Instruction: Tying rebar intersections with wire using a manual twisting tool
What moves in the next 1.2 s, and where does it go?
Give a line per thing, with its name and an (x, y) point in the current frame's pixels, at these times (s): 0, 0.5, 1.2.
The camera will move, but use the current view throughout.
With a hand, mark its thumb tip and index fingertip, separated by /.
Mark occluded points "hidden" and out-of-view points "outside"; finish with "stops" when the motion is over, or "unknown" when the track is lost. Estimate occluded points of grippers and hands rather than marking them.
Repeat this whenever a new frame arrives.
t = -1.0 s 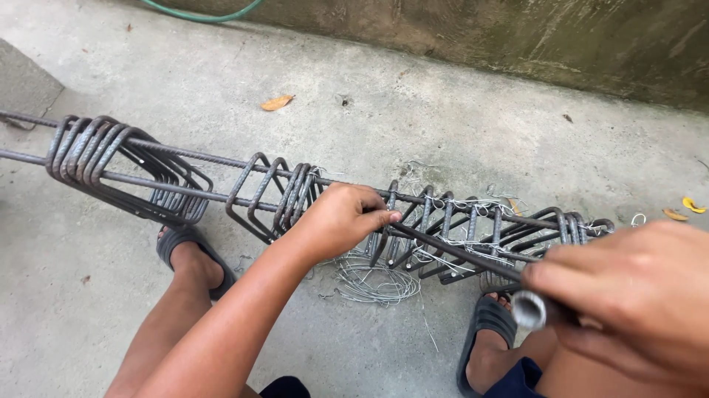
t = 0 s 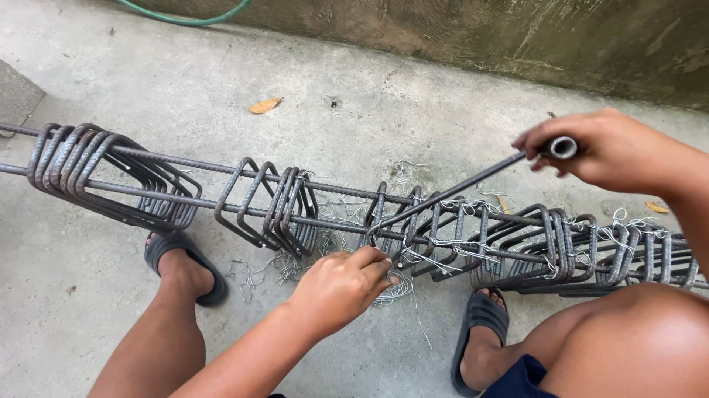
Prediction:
long metal twisting tool with tubular handle: (471, 181) (421, 148) (310, 193)
right hand: (557, 164)/(533, 162) (462, 98)/(469, 96) (234, 161)/(215, 145)

